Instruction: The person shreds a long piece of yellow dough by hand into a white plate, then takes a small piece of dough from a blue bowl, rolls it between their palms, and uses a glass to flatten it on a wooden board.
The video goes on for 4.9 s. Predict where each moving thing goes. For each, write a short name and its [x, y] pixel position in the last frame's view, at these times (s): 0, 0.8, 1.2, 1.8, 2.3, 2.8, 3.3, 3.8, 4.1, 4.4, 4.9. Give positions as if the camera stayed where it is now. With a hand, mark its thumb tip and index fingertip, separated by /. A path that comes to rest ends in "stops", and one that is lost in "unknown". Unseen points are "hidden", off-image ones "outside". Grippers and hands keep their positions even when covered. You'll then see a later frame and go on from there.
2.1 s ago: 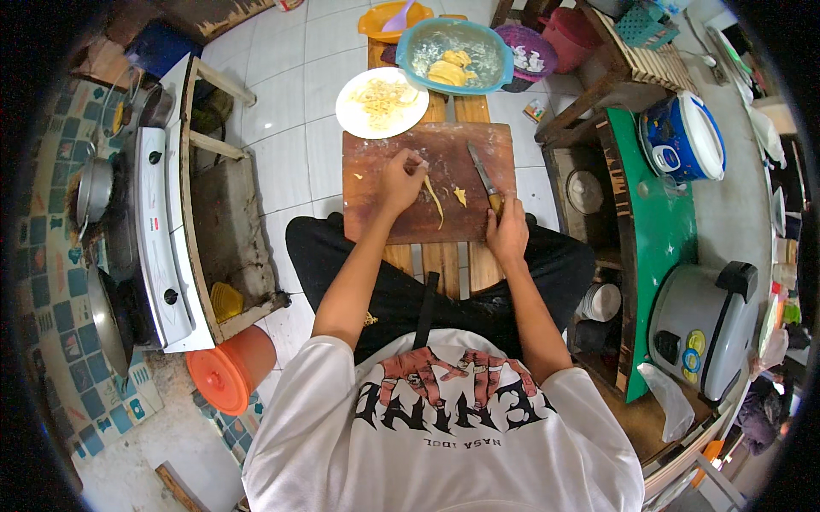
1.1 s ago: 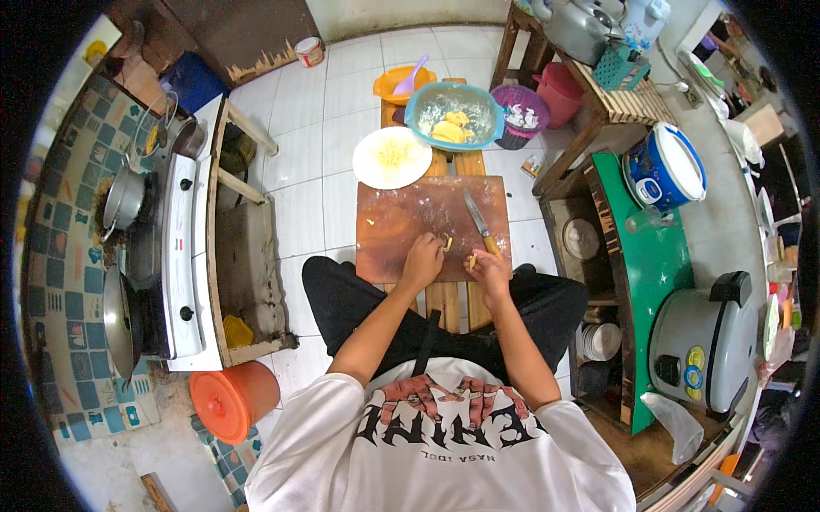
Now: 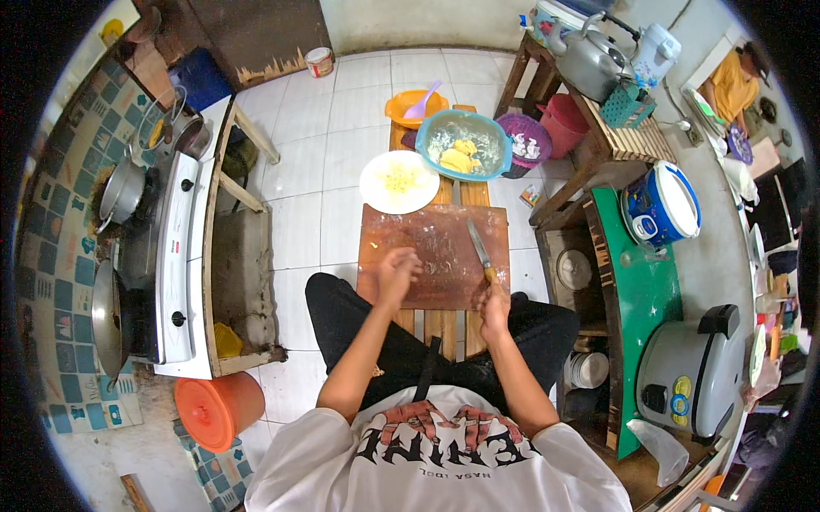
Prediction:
white plate: [400, 182] [397, 189] [418, 259] [428, 268] stops
pile of shredded dough strips: [401, 177] [401, 190] [416, 256] [426, 278] [425, 275] [422, 273] [429, 278] [423, 278] [425, 276] stops
left hand: [413, 259]/[413, 254] [368, 210]/[368, 205] [381, 276]/[382, 269] [399, 278]/[398, 272] stops
right hand: [494, 280]/[483, 292] [516, 178]/[514, 172] [446, 274]/[449, 251] [441, 265]/[436, 251] [426, 282]/[426, 259] [426, 277]/[418, 244] [452, 265]/[439, 253] [435, 292]/[422, 268] [446, 264]/[439, 245] [451, 291]/[435, 258] [445, 264]/[441, 251]

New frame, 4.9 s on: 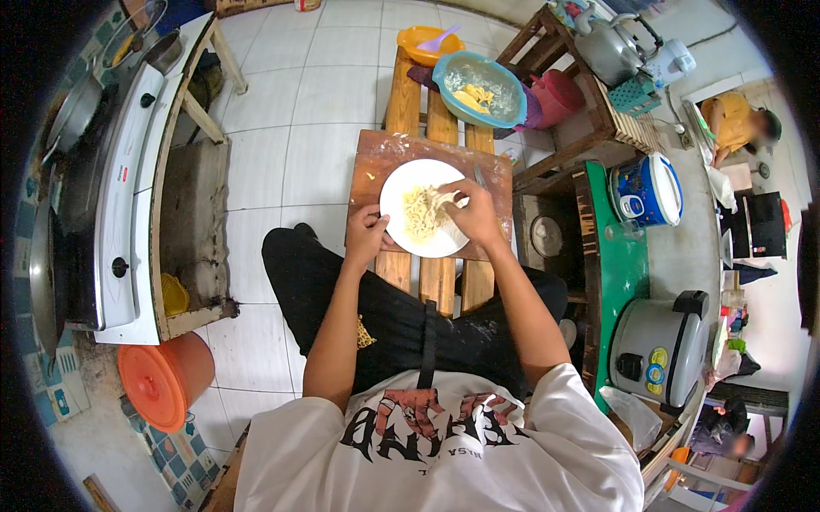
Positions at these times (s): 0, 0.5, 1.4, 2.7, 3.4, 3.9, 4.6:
pile of shredded dough strips: [424, 211] [426, 217] [419, 220] [417, 218] [442, 222] [415, 216] [413, 211]
left hand: [388, 218]/[385, 211] [391, 217]/[388, 211] [414, 235]/[423, 207] [409, 223]/[412, 201] [433, 194]/[431, 181] [403, 236]/[421, 199] [400, 207]/[406, 191]
right hand: [447, 207]/[444, 193] [436, 222]/[427, 202] [468, 238]/[464, 228] [453, 240]/[448, 229] [464, 242]/[459, 233] [462, 240]/[459, 228] [426, 219]/[430, 198]

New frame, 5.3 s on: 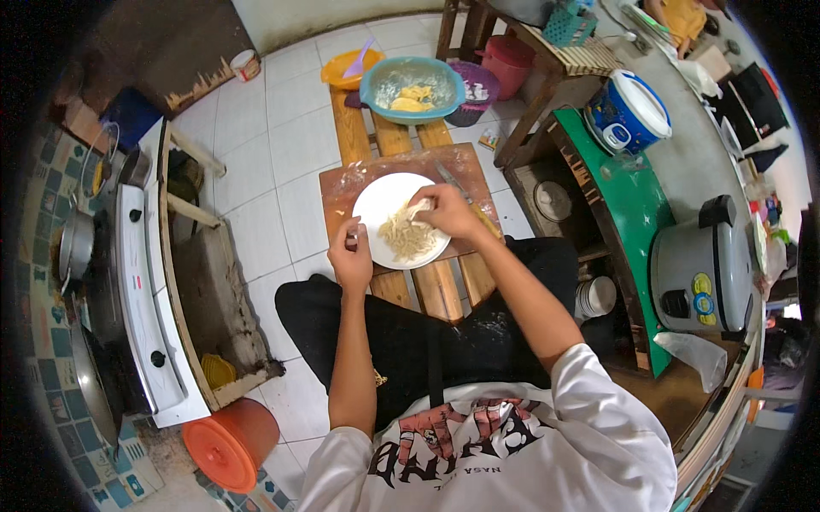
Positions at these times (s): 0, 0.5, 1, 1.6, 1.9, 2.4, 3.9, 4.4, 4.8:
right hand: [413, 221]/[410, 209] [415, 192]/[417, 188] [411, 228]/[401, 213] [415, 188]/[407, 175] [409, 190]/[406, 175] [412, 242]/[392, 222] [412, 232]/[405, 218] [417, 184]/[409, 170] [418, 208]/[403, 180]

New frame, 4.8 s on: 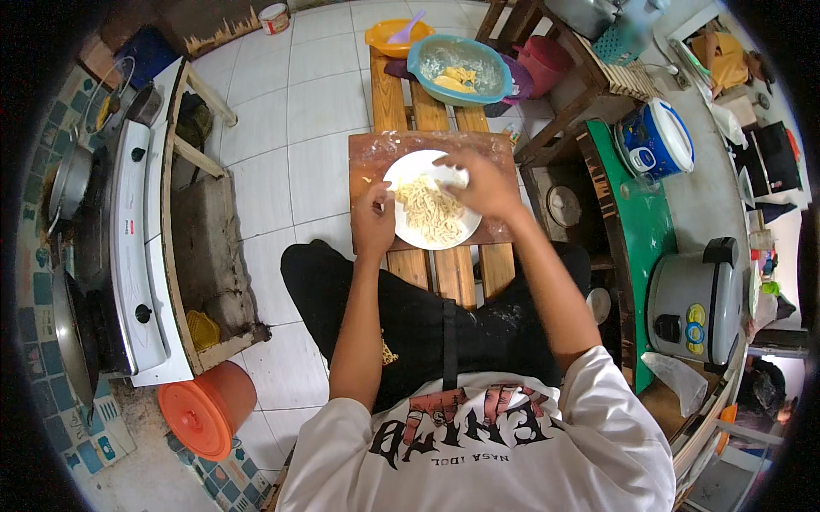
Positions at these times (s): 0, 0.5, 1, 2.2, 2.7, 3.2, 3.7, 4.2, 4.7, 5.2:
pile of shredded dough strips: [430, 209] [428, 212] [425, 209] [409, 217] [434, 212] stops
left hand: [393, 197]/[389, 183] [403, 197]/[395, 192] [387, 193]/[391, 182] [377, 192]/[380, 182] [382, 190]/[380, 179] [382, 197]/[377, 180] stops
right hand: [447, 191]/[437, 160] [442, 201]/[436, 188] [443, 181]/[435, 163] [423, 227]/[398, 210] [459, 186]/[448, 174] [444, 237]/[420, 203] [457, 197]/[452, 181] [478, 165]/[465, 153] [457, 197]/[454, 181] [445, 216]/[444, 200]

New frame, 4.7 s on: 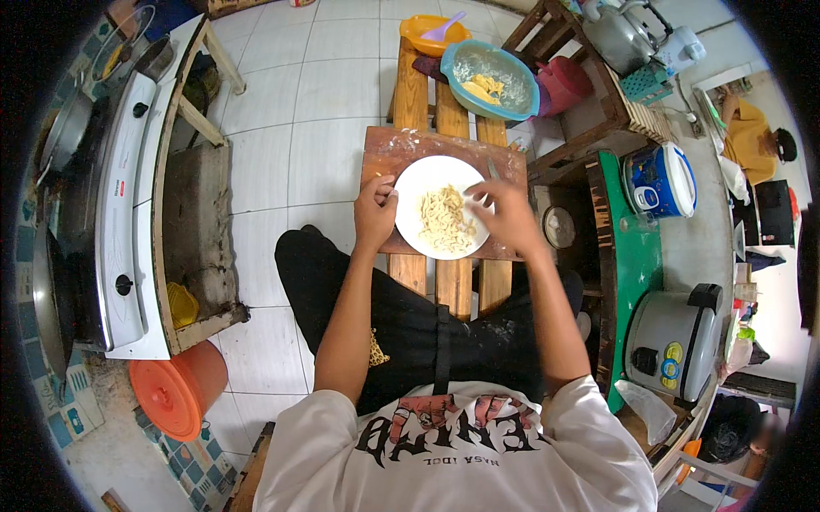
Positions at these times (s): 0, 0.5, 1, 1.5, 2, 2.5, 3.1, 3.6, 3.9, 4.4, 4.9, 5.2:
white plate: [442, 207] [442, 206] [441, 207] [441, 207] [438, 207] [394, 155] [375, 103] [392, 105] [403, 106] stops
pile of shredded dough strips: [445, 218] [438, 216] [438, 216] [447, 218] [446, 214] [397, 168] [374, 110] [395, 111] [406, 112] stops
knife with wooden handle: [495, 177] [495, 177] [495, 177] [495, 177] [495, 177] [495, 177] [499, 210] [508, 225] [508, 226] [518, 215] stops
wooden cutting board: [443, 195] [443, 195] [443, 195] [443, 195] [443, 195] [443, 195] [432, 204] [433, 217] [433, 219] [448, 211] stops
left hand: [394, 194]/[392, 178] [394, 197]/[392, 179] [394, 194]/[390, 178] [394, 204]/[392, 192] [388, 203]/[389, 195] [339, 182]/[331, 172] [325, 131]/[316, 128] [346, 128]/[337, 124] [358, 126]/[347, 123] [362, 125]/[353, 128] [354, 135]/[344, 133] [349, 140]/[341, 138]
right hand: [471, 209]/[471, 192] [453, 224]/[453, 208] [463, 201]/[459, 182] [460, 204]/[451, 190] [472, 193]/[477, 194] [510, 221]/[515, 200] [512, 219]/[516, 209] [517, 231]/[517, 220] [516, 233]/[518, 222] [534, 138]/[537, 127] [501, 92]/[495, 79] [483, 95]/[468, 82]

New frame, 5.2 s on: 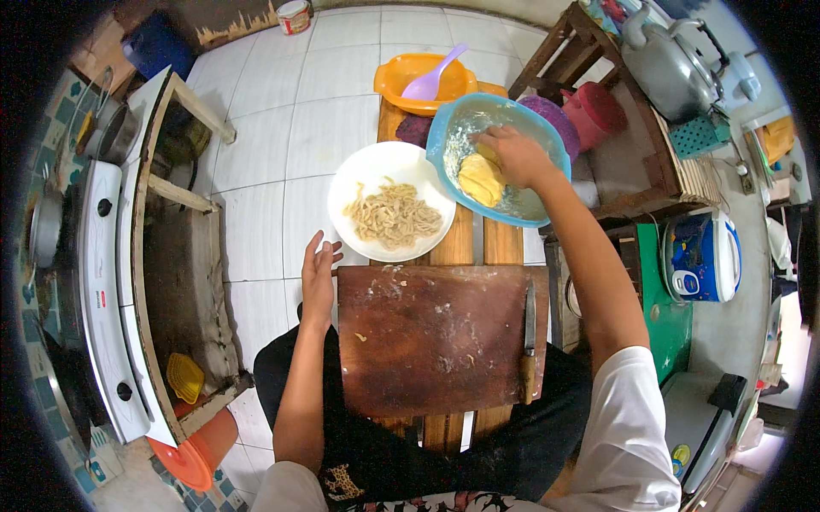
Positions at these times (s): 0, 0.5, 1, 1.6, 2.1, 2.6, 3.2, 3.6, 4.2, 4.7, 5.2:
small lump of yellow dough: [487, 147] [518, 143] [557, 139] [448, 347] [454, 355] [454, 355] [454, 355] [454, 355] [454, 355] [450, 359] [445, 364]
left hand: [326, 245]/[323, 232] [326, 247]/[322, 235] [325, 249]/[316, 237] [341, 290]/[321, 271] [359, 326]/[347, 309] [361, 316]/[352, 314] [479, 366]/[476, 359] [472, 363]/[473, 355] [541, 185]/[527, 169] [481, 312]/[478, 278] [447, 343]/[432, 308]
right hand: [500, 161]/[479, 144] [502, 159]/[485, 150] [552, 119]/[539, 115] [462, 337]/[454, 332] [472, 338]/[476, 324] [466, 343]/[470, 340] [479, 356]/[480, 346] [482, 356]/[488, 340] [503, 356]/[494, 343] [542, 341]/[538, 331] [543, 294]/[546, 282]

